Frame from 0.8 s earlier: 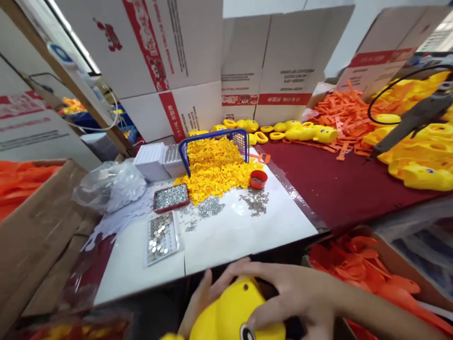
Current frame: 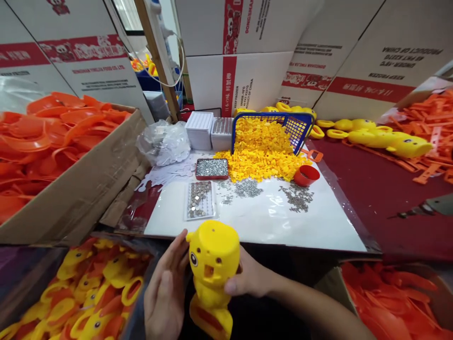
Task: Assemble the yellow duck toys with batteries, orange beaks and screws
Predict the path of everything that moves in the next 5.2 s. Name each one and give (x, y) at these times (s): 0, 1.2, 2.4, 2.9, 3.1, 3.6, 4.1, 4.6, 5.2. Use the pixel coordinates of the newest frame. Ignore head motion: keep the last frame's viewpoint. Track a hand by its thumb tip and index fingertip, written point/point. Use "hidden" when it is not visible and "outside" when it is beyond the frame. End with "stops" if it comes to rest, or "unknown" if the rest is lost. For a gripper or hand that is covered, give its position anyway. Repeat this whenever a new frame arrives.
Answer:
yellow duck toy with loop handle: (212, 272) (190, 272) (193, 287) (201, 290) (204, 292) (211, 295) (219, 305) (221, 309) (223, 323)
silver button batteries: hidden hidden hidden hidden hidden hidden (240, 255) (251, 264) (254, 260)
left hand: (170, 266)/(177, 239) (165, 248)/(192, 240) (182, 248)/(204, 250) unknown
right hand: (224, 298)/(197, 245) (204, 199)/(199, 200) (203, 199)/(199, 203) (201, 198)/(194, 201) (203, 196)/(194, 200) (230, 248)/(224, 247) (247, 258)/(238, 254) (253, 267)/(252, 264) (256, 262)/(255, 258)

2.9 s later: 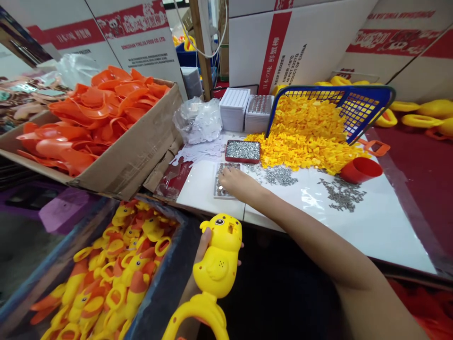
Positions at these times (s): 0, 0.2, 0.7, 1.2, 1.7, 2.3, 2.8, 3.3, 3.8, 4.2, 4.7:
yellow duck toy with loop handle: (224, 263) (227, 265) (234, 269) (241, 280) (243, 284) (245, 296) (246, 288) (258, 286) (271, 288) (275, 283) (293, 278)
silver button batteries: hidden hidden hidden (271, 241) (282, 252) (286, 250) (280, 253) (285, 261) hidden hidden hidden
right hand: (230, 181)/(222, 182) (232, 178)/(222, 181) (259, 232)/(254, 230) (277, 246)/(269, 239) (283, 256)/(284, 252) (287, 252)/(288, 248) (281, 260)/(280, 253) (289, 265)/(283, 262) (288, 261)/(286, 268) (292, 265)/(302, 266) (304, 249)/(277, 223)

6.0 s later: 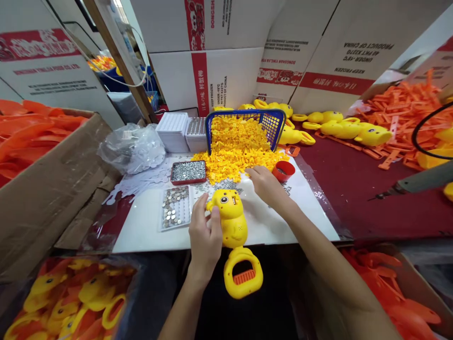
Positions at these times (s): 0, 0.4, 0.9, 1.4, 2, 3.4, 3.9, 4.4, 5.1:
yellow duck toy with loop handle: (233, 227) (248, 237) (249, 243) (247, 244) (248, 243) (250, 247) (248, 246) (258, 246) (283, 248)
silver button batteries: (234, 200) hidden hidden hidden (248, 224) hidden hidden hidden hidden
small yellow battery cover: hidden hidden (271, 214) (260, 215) (265, 220) hidden hidden hidden hidden
gray electric screwdriver: (427, 178) (427, 178) (427, 178) (427, 178) (427, 178) (427, 178) (427, 178) (424, 176) (419, 172)
left hand: (217, 206)/(213, 193) (248, 231)/(253, 214) (246, 243)/(250, 224) (244, 244)/(247, 224) (247, 242)/(244, 217) (251, 229)/(254, 218) (255, 233)/(260, 231) (267, 226)/(274, 223) (294, 230)/(298, 230)
right hand: (252, 178)/(241, 177) (269, 220)/(264, 224) (281, 223)/(262, 218) (262, 217)/(256, 219) (269, 225)/(264, 220) (270, 205)/(268, 211) (276, 226)/(278, 232) unknown

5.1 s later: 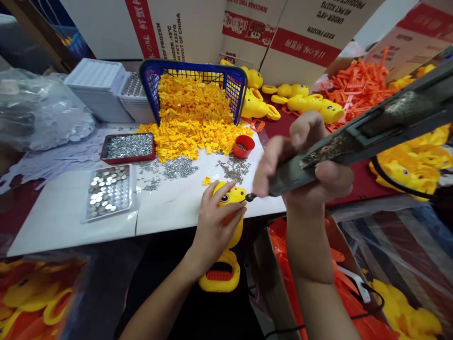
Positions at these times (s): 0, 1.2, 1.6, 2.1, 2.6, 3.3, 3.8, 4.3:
yellow duck toy with loop handle: (228, 225) (226, 222) (225, 222) (226, 221) (225, 222) (224, 225) (225, 228) (208, 244)
gray electric screwdriver: (357, 137) (355, 197) (333, 202) (317, 199) (321, 191) hidden hidden hidden
left hand: (242, 206)/(246, 206) (240, 208)/(243, 194) (241, 206)/(242, 193) (246, 211)/(242, 191) (241, 211)/(243, 198) (238, 216)/(237, 199) (241, 229)/(230, 191) (224, 241)/(205, 195)
right hand: (322, 164)/(309, 155) (335, 170)/(330, 191) (309, 183)/(309, 195) (278, 195)/(286, 203) (285, 206)/(276, 198) (324, 220)/(323, 217) (302, 260)/(287, 238) unknown

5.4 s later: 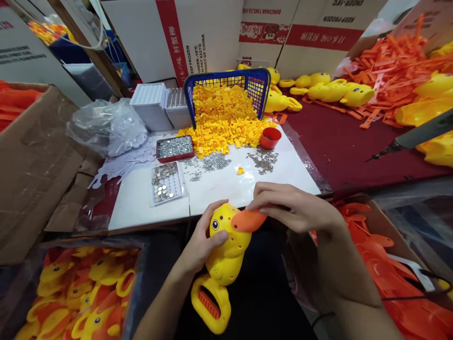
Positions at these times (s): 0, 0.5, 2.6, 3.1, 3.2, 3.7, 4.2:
yellow duck toy with loop handle: (226, 250) (228, 237) hidden (262, 198) (261, 198) stops
orange lower beak piece: (248, 220) (266, 224) hidden (277, 161) (275, 160) (264, 162) (260, 162)
orange upper beak piece: hidden hidden outside (246, 176) (242, 176) (240, 166) (236, 168)
left hand: (231, 234)/(226, 201) (245, 247)/(228, 221) outside (245, 188)/(249, 164) (247, 188)/(245, 167) (251, 170)/(236, 147) (250, 165)/(229, 160)
right hand: (260, 208)/(249, 213) (287, 235)/(251, 187) unknown

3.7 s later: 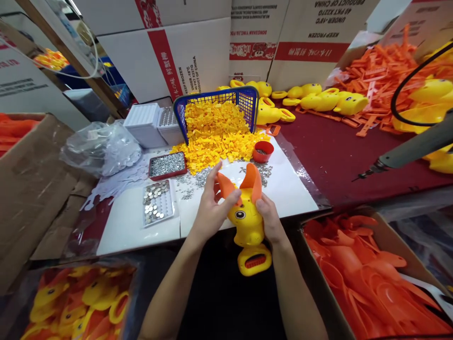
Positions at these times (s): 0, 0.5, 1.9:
yellow duck toy with loop handle: (249, 225) (247, 223) (236, 249)
orange lower beak piece: (252, 181) (248, 181) (257, 240)
orange upper beak piece: (227, 187) (223, 189) (215, 240)
left hand: (238, 192)/(223, 167) (237, 186)/(217, 180) (236, 281)/(215, 220)
right hand: (254, 197)/(241, 190) (248, 194)/(238, 189) (250, 277)/(237, 225)

